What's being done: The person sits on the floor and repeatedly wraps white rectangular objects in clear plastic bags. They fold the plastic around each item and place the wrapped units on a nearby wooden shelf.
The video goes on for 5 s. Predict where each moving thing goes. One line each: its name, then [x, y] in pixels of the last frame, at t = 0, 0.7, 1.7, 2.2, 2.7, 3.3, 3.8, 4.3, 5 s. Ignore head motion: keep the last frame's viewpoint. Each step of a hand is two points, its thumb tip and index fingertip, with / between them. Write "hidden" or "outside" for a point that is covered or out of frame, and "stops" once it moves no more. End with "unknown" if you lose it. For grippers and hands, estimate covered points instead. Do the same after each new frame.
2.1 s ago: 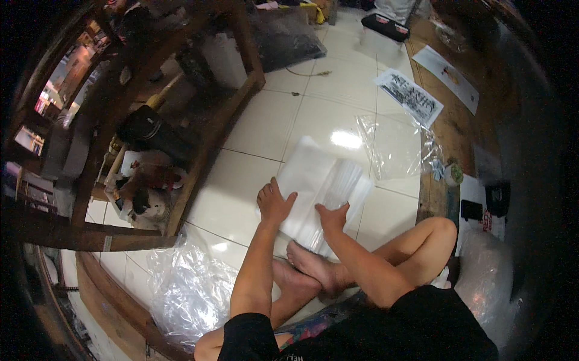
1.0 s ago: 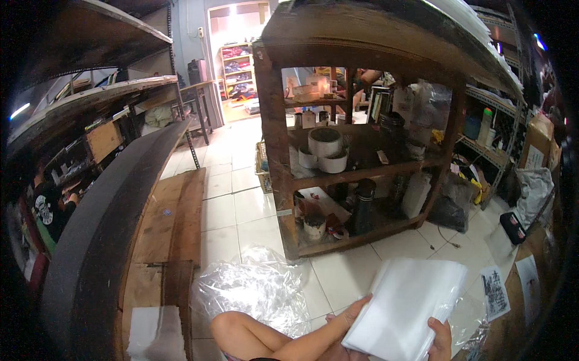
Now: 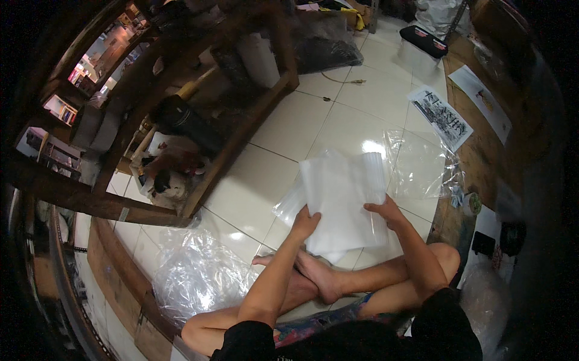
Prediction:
stack of white plastic bags: [344, 202] [397, 204] [400, 187] [389, 184] [387, 179] [390, 179] [393, 178] [378, 185] [222, 232]
left hand: [322, 212]/[315, 204] [362, 218]/[353, 194] [366, 209]/[361, 198] [361, 193]/[358, 190] [362, 199]/[359, 194] [365, 198]/[363, 194] [362, 196]/[359, 196] [339, 179]/[345, 170] [172, 223]/[141, 200]
right hand: [365, 207]/[369, 194] [394, 214]/[403, 201] [393, 213]/[400, 206] [398, 219]/[397, 207] [392, 212]/[402, 200] [395, 211]/[402, 203] [396, 210]/[402, 204] [428, 204]/[459, 187] [243, 190]/[231, 180]

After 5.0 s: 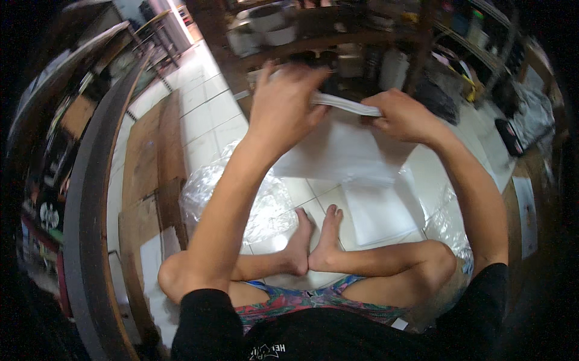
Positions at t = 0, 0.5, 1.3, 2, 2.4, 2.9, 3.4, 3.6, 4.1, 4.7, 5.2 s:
stack of white plastic bags: [339, 135] [271, 124] [186, 236] hidden hidden [162, 264] hidden hidden hidden hidden hidden
stack of white plastic bags: [380, 209] [380, 209] [380, 209] [380, 209] [380, 209] [380, 209] [380, 209] [380, 209] [389, 199] [387, 186] [408, 152]
left hand: [314, 106]/[313, 77] [291, 181]/[300, 164] [155, 260]/[160, 258] [153, 279]/[160, 283] [155, 270]/[143, 272] [166, 282]/[160, 280] [195, 205]/[190, 200] [281, 174]/[281, 165] [357, 198]/[357, 177] [364, 198]/[361, 183] [374, 166]/[380, 167]
right hand: [369, 122]/[363, 113] [301, 65]/[320, 45] [158, 211]/[158, 202] [157, 243]/[148, 238] [166, 270]/[161, 261] [182, 245]/[180, 237] [431, 194]/[432, 195] [404, 239]/[407, 243] [382, 218]/[382, 222] [390, 211]/[389, 217] [418, 183]/[419, 176]

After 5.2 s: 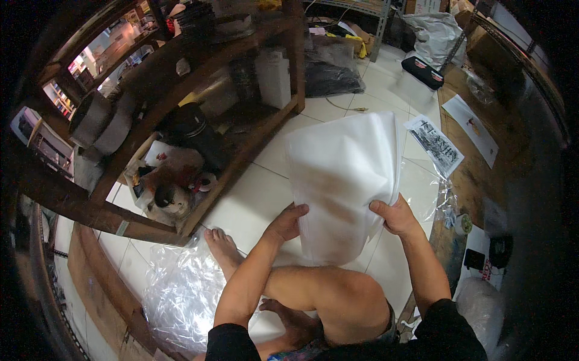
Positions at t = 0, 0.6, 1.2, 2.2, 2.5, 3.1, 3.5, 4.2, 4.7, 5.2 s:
stack of white plastic bags: [344, 185] [334, 206] [299, 184] [308, 208] [307, 210] [309, 213] [309, 198] [253, 334] [240, 338] [217, 312]
left hand: [308, 206]/[313, 196] [305, 238]/[293, 209] [289, 224]/[283, 203] [285, 234]/[270, 211] [281, 233]/[275, 217] [286, 239]/[278, 223] [275, 231]/[267, 218] outside/[198, 357] outside outside/[206, 346]
right hand: [368, 204]/[364, 192] [349, 233]/[352, 216] [348, 209]/[344, 192] [328, 225]/[335, 213] [333, 220]/[336, 214] [334, 224]/[337, 218] [334, 214]/[334, 208] [244, 282]/[233, 298] [235, 330]/[215, 302] [180, 336]/[159, 304]

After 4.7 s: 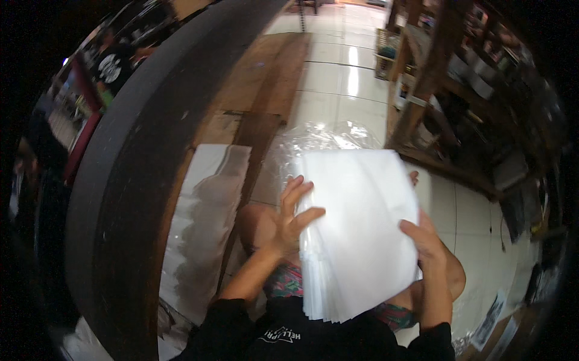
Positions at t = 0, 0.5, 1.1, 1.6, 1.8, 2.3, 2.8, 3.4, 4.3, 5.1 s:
stack of white plastic bags: [357, 230] [340, 199] [269, 146] hidden hidden hidden [229, 158] [234, 148] stops
left hand: [320, 213]/[319, 208] [311, 212]/[316, 199] [226, 176]/[217, 175] [201, 186]/[187, 198] [198, 185]/[175, 190] [201, 191]/[196, 187] [199, 189]/[197, 186] [216, 180]/[214, 178] [244, 159]/[238, 149] [393, 230]/[398, 223]
right hand: [400, 224]/[401, 198] [377, 177]/[378, 147] [258, 123]/[256, 111] [230, 147]/[232, 141] [232, 148]/[234, 146] [215, 177]/[214, 171] [222, 191]/[222, 176] [320, 215]/[321, 203] [407, 243]/[414, 231] unknown

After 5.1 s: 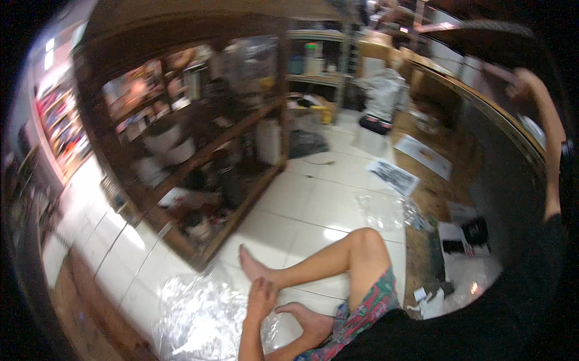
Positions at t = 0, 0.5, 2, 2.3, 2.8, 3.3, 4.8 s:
stack of white plastic bags: hidden hidden [302, 259] [299, 233] [301, 266] [296, 261] [290, 264]
clear plastic wrapper: hidden hidden [303, 257] [298, 231] [300, 263] [295, 260] [293, 262]
left hand: [274, 291]/[269, 283] [268, 296]/[263, 289] [271, 288]/[271, 285] [263, 237]/[264, 242] [310, 250]/[302, 248] [338, 248]/[328, 254] [327, 261]/[324, 264]
right hand: [435, 86]/[438, 69] [229, 277]/[228, 264] [336, 200]/[330, 207] [338, 210]/[334, 216] [323, 264]/[321, 262] [325, 261]/[321, 261] [332, 267]/[333, 268]

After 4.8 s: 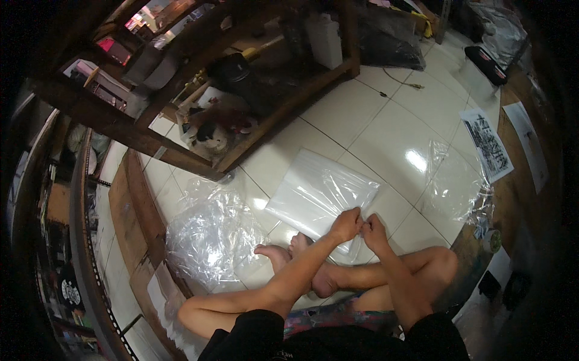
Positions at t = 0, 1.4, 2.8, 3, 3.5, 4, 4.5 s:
stack of white plastic bags: [321, 199] [334, 199] [362, 199] stops
clear plastic wrapper: [326, 197] [334, 196] [212, 220] hidden hidden hidden hidden
left hand: [360, 216]/[356, 217] [282, 198]/[284, 202] [195, 228]/[180, 221] [307, 245]/[305, 219] [344, 225]/[344, 213] [345, 217]/[342, 204] [337, 213]/[342, 203]
right hand: [366, 222]/[367, 223] [364, 202]/[378, 200] [374, 244]/[361, 217] [374, 235]/[362, 211] [370, 225]/[366, 209] [374, 217]/[370, 204] [374, 205]/[377, 192]

